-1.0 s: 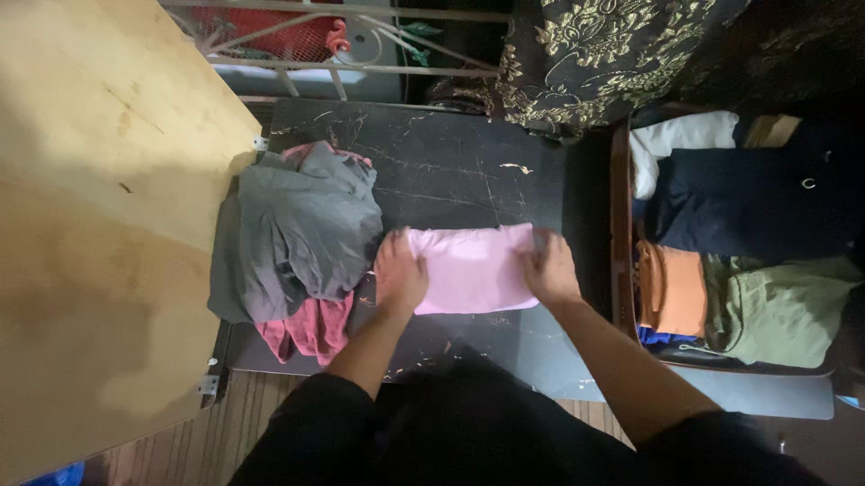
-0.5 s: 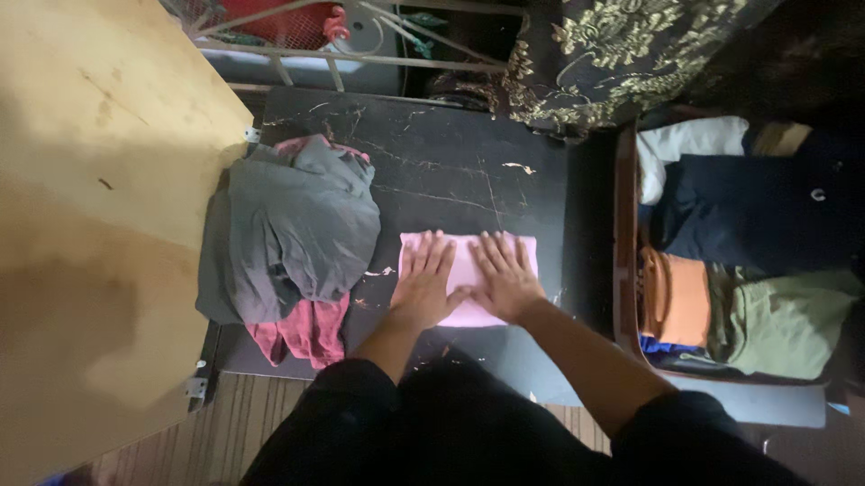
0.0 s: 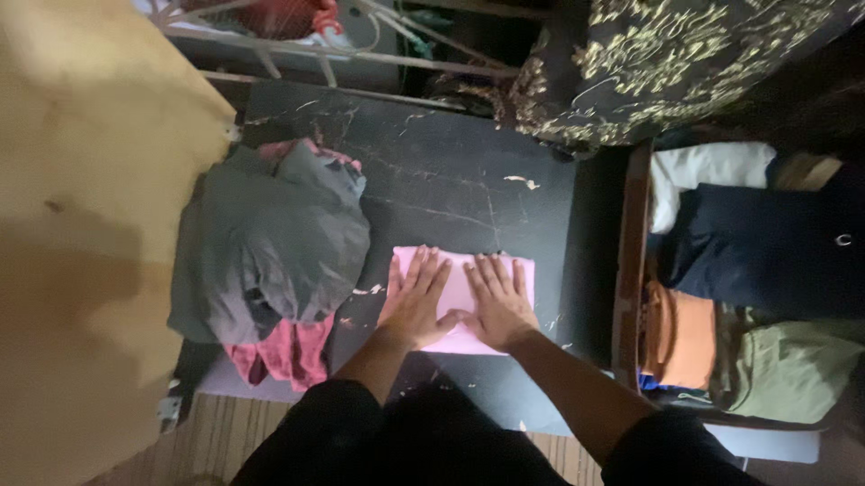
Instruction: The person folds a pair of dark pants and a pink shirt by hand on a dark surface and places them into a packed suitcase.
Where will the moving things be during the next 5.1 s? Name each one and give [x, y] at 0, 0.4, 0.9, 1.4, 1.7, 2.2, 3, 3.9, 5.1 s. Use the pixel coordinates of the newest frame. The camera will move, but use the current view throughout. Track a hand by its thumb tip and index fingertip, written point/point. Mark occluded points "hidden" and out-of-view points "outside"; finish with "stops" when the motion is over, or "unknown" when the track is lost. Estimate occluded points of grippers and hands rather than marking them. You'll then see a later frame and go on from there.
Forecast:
folded pink shirt: [461, 298] [459, 294] [455, 305] [463, 301] [463, 299] [460, 301] [455, 307] [464, 273] [471, 285]
left hand: [461, 316]/[445, 259] [461, 311]/[446, 256] [460, 316]/[450, 262] [454, 319]/[450, 263] [440, 324]/[440, 276] [429, 316]/[436, 277] [411, 271]/[410, 269] [377, 307]/[401, 289] [402, 242]/[402, 244]
right hand: [452, 311]/[471, 261] [454, 308]/[472, 258] [448, 317]/[466, 266] [476, 335]/[491, 280] [480, 335]/[489, 277] [485, 335]/[485, 284] [513, 293]/[514, 288] [505, 348]/[504, 310] [469, 328]/[474, 282]

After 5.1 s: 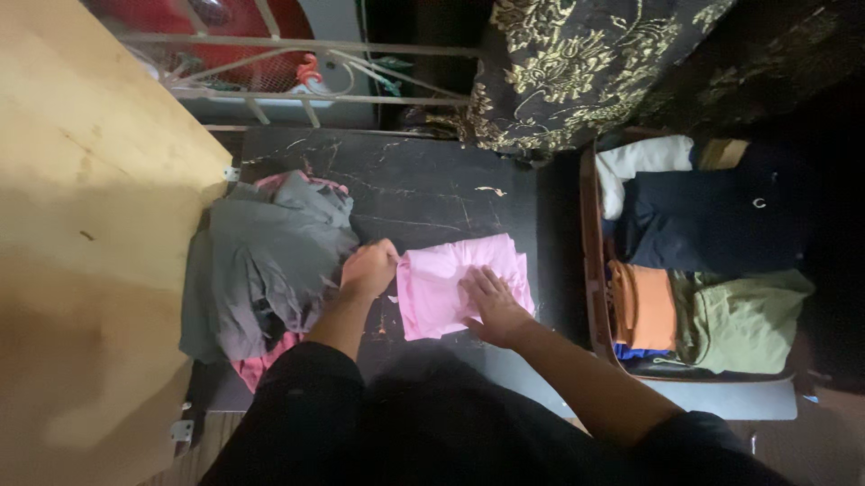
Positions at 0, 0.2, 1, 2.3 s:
folded pink shirt: [461, 285] [464, 286] [463, 285] [481, 269]
left hand: [394, 256]/[395, 258] [406, 257]/[406, 255] [392, 254]/[385, 251] [422, 273]/[421, 252]
right hand: [465, 323]/[463, 282] [464, 326]/[463, 283] [467, 326]/[465, 281] [530, 279]/[527, 259]

